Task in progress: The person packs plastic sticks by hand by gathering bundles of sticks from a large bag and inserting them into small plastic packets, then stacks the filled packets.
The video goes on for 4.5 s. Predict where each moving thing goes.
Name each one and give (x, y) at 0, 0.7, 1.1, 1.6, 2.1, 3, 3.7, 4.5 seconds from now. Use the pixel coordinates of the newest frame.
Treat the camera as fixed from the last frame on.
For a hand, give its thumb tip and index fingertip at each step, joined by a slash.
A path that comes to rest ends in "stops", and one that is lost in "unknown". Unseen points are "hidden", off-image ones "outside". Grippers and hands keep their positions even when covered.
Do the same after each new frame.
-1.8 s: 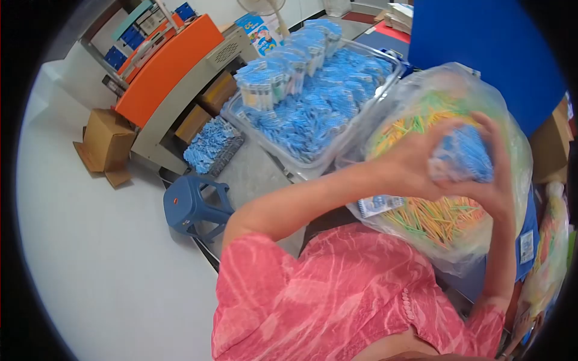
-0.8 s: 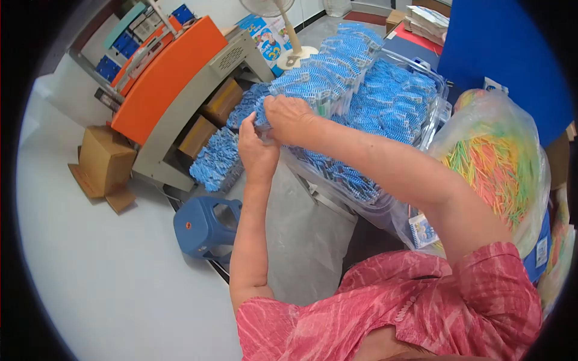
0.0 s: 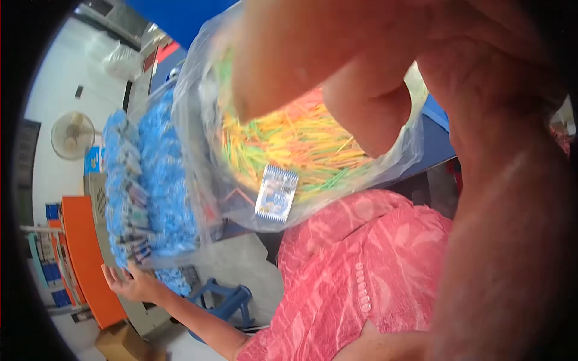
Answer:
small clear packet with blue trim: (276, 193) (276, 193) (276, 193) (276, 193) (276, 193) hidden (275, 186) (282, 177)
bundle of pink sticks: hidden hidden hidden hidden (305, 88) (282, 108) (321, 139) (319, 162)
left hand: (126, 264)/(105, 267) (269, 159)/(268, 147) (262, 170)/(257, 160) (272, 133)/(268, 126) (309, 101)/(302, 91) (299, 107)/(302, 102) (275, 188)/(250, 178) (271, 161)/(273, 163)
right hand: (314, 132)/(276, 79) (305, 99)/(309, 98) (302, 101)/(304, 100) (303, 94)/(309, 91) (310, 94)/(321, 92) (302, 129)/(278, 103) (309, 129)/(325, 128) (300, 167)/(314, 150)

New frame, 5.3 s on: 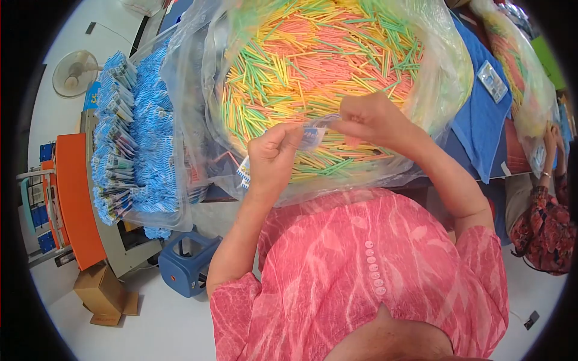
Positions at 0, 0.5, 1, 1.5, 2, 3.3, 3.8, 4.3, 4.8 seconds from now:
small clear packet with blue trim: (312, 134) (325, 126) (340, 125) (498, 90) (492, 89) stops
bundle of pink sticks: (353, 139) (362, 121) (344, 129) (499, 93) (490, 91) stops
bundle of pink sticks: hidden hidden hidden hidden hidden hidden (302, 77) (286, 109) (326, 108)
left hand: (300, 132)/(304, 128) (313, 135)/(315, 125) (330, 132)/(336, 130) (277, 152)/(264, 133) (270, 163)/(250, 142) (308, 54)/(330, 57) (299, 60)/(310, 71) (301, 98)/(311, 110) (344, 104)/(354, 114)
right hand: (334, 125)/(357, 123) (334, 83)/(367, 95) (343, 102)/(357, 98) (507, 91)/(506, 86) (345, 65)/(348, 63) (312, 90)/(316, 82) (320, 104)/(301, 67) (350, 107)/(358, 101) (347, 94)/(353, 100)

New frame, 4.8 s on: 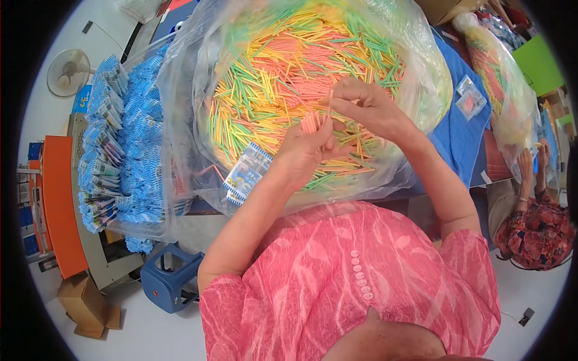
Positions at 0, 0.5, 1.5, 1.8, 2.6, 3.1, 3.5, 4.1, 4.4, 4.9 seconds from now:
small clear packet with blue trim: (249, 169) (249, 169) (250, 181) (252, 179) (281, 155) (299, 147) (314, 149) (446, 117) (469, 104) (468, 100)
bundle of pink sticks: (311, 124) (313, 130) (322, 149) (323, 153) (326, 169) (340, 139) (319, 142) (435, 125) (468, 106) (466, 102)
left hand: (327, 120)/(337, 130) (341, 142)/(339, 142) (242, 172)/(235, 172) (237, 169)/(234, 163) (277, 152)/(285, 148) (292, 155)/(297, 148) (305, 158)/(311, 152) (314, 151)/(316, 139) (287, 146)/(287, 134) (280, 148)/(281, 137)
right hand: (331, 110)/(336, 116) (322, 121)/(327, 119) (302, 147)/(323, 146) (297, 153)/(318, 149) (305, 151)/(328, 148) (316, 101)/(344, 116) (294, 118)/(321, 120) (449, 125)/(449, 114) (476, 98)/(479, 97) (311, 82)/(313, 82)

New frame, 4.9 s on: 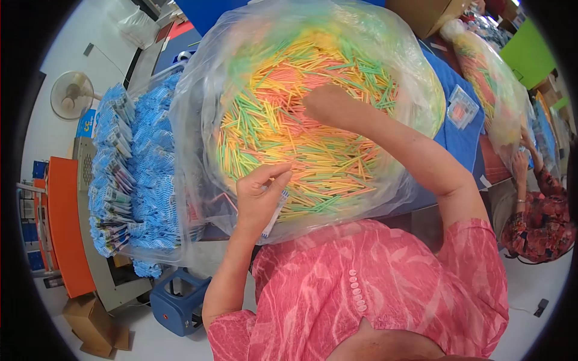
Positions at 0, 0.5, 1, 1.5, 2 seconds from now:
left hand: (288, 175)/(288, 166) (289, 169)/(290, 161) (315, 117)/(315, 91) (324, 129)/(332, 125) (328, 146)/(329, 142)
right hand: (311, 110)/(314, 109) (316, 117)/(319, 117) (329, 132)/(337, 132) (320, 159)/(297, 107) (316, 161)/(307, 127)

